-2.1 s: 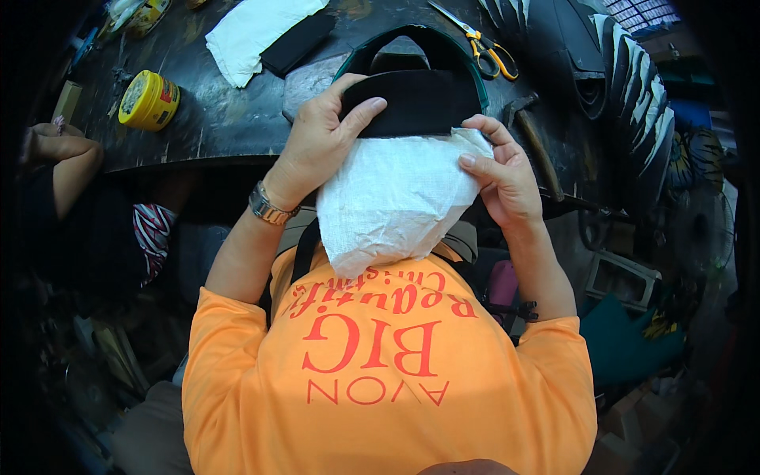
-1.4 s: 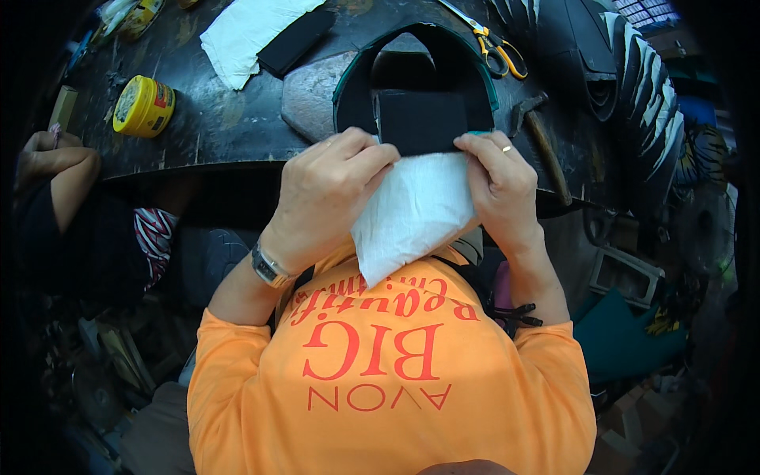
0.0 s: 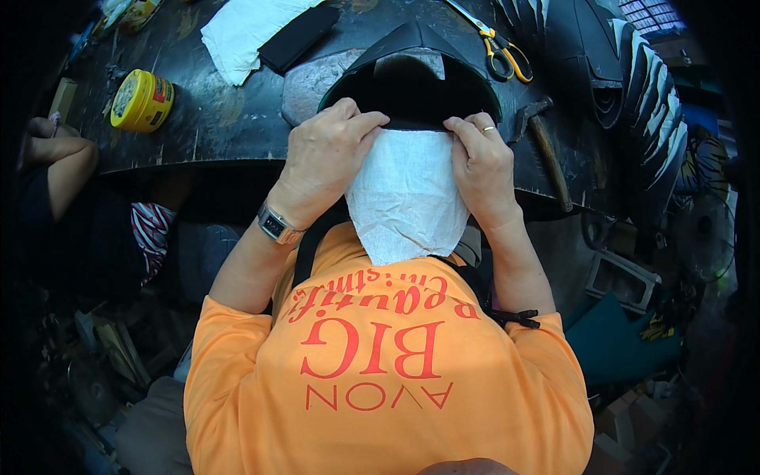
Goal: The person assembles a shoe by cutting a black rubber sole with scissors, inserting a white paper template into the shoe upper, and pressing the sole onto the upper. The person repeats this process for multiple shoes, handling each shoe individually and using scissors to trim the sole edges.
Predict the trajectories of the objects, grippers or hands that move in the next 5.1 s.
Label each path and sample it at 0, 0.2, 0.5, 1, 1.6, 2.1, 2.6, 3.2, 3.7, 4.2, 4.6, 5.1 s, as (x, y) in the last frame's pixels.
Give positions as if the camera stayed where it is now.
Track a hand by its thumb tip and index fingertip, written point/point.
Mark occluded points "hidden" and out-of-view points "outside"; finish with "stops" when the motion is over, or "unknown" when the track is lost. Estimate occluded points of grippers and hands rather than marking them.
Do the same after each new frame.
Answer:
black shoe upper with white lining: (410, 128) (410, 129) (411, 127) (412, 128) (415, 129) (422, 130) (420, 130) (418, 128) (411, 113) (331, 118) (382, 103) (389, 119)
left hand: (375, 130)/(380, 117) (372, 129)/(380, 117) (375, 129)/(384, 114) (381, 130)/(381, 115) (377, 131)/(377, 117) (378, 131)/(384, 117) (371, 129)/(377, 103) (359, 130)/(371, 94) (445, 152)/(426, 89) (278, 128)/(314, 79) (420, 131)/(414, 76) (413, 155)/(419, 134)
right hand: (457, 135)/(451, 124) (457, 136)/(450, 125) (458, 139)/(452, 127) (467, 131)/(467, 107) (465, 128)/(480, 103) (476, 150)/(496, 136) (471, 149)/(502, 123) (469, 145)/(499, 110) (467, 152)/(461, 118) (347, 223)/(327, 147) (463, 132)/(466, 90) (480, 130)/(463, 115)

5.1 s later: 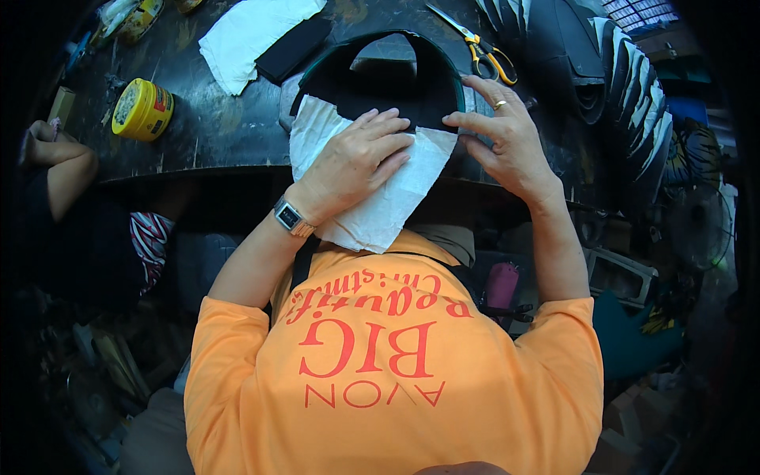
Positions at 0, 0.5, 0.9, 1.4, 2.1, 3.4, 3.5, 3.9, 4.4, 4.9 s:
black shoe upper with white lining: (380, 125) (374, 124) (378, 126) (377, 127) (377, 124) (431, 123) (429, 122) (425, 124) (430, 128) (429, 129)
left hand: (404, 159)/(409, 138) (408, 164)/(415, 138) (407, 162)/(420, 135) (406, 159)/(421, 117) (423, 142)/(426, 123) (373, 134)/(368, 116) (372, 137)/(359, 127) (374, 150)/(354, 144) (380, 150)/(365, 146) (358, 152)/(363, 142)
right hand: (467, 132)/(451, 119) (445, 97)/(444, 90) (453, 131)/(452, 122) (446, 144)/(464, 99) (450, 139)/(474, 89) (438, 126)/(447, 67) (405, 149)/(408, 90) (376, 181)/(388, 106) (383, 161)/(398, 146) (397, 156)/(399, 142)

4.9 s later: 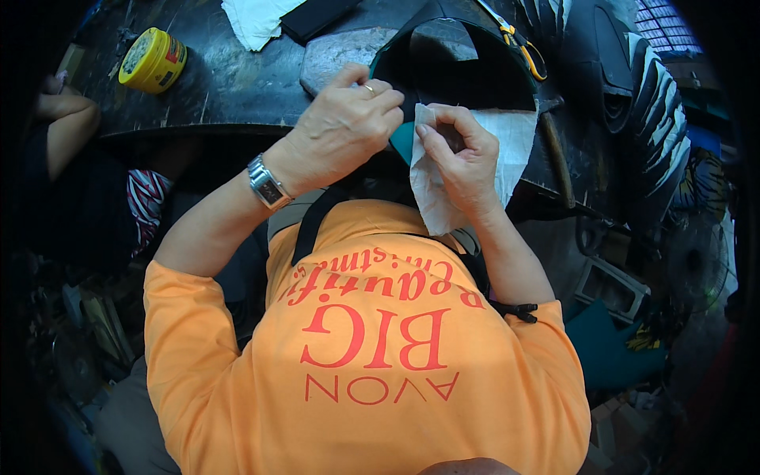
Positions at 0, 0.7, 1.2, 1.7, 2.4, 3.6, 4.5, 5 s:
black shoe upper with white lining: (457, 109) (454, 112) (450, 111) (447, 111) (439, 111) (448, 118) (465, 120) (468, 129)
wooden-handled hammer: (555, 147) (555, 147) (555, 147) (555, 147) (555, 147) (466, 131) (493, 162) (489, 116)
left hand: (380, 123)/(386, 113) (392, 96)/(385, 89) (388, 132)/(404, 100) (389, 125)/(383, 75) (361, 118)/(347, 72) (396, 39)/(442, 4) (403, 54)/(460, 29) (476, 59)/(496, 40)
right hand: (420, 132)/(424, 118) (392, 153)/(385, 137) (420, 126)/(417, 103) (415, 108)/(412, 97) (397, 137)/(394, 119) (480, 160)/(482, 128) (493, 184)/(496, 157) (484, 135)/(488, 104)

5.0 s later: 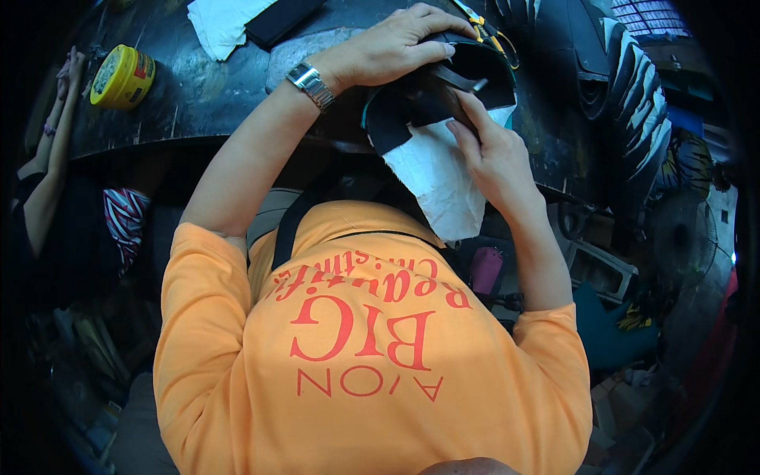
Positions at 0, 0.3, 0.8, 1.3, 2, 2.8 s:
black shoe upper with white lining: (439, 125) (416, 118) (400, 120) (407, 121) stops
wooden-handled hammer: (461, 109) (470, 91) (447, 108) (460, 100) (495, 136) (495, 152)
left hand: (445, 53)/(465, 32) (420, 31)/(443, 19) (435, 31)/(443, 18) (458, 37)/(462, 31) (455, 33)/(439, 27) (452, 34)/(442, 24)
right hand: (456, 130)/(459, 97) (463, 114)/(464, 72) (443, 123)/(446, 88) (449, 111)/(457, 72) (487, 156)/(498, 127) (485, 169)/(497, 141)

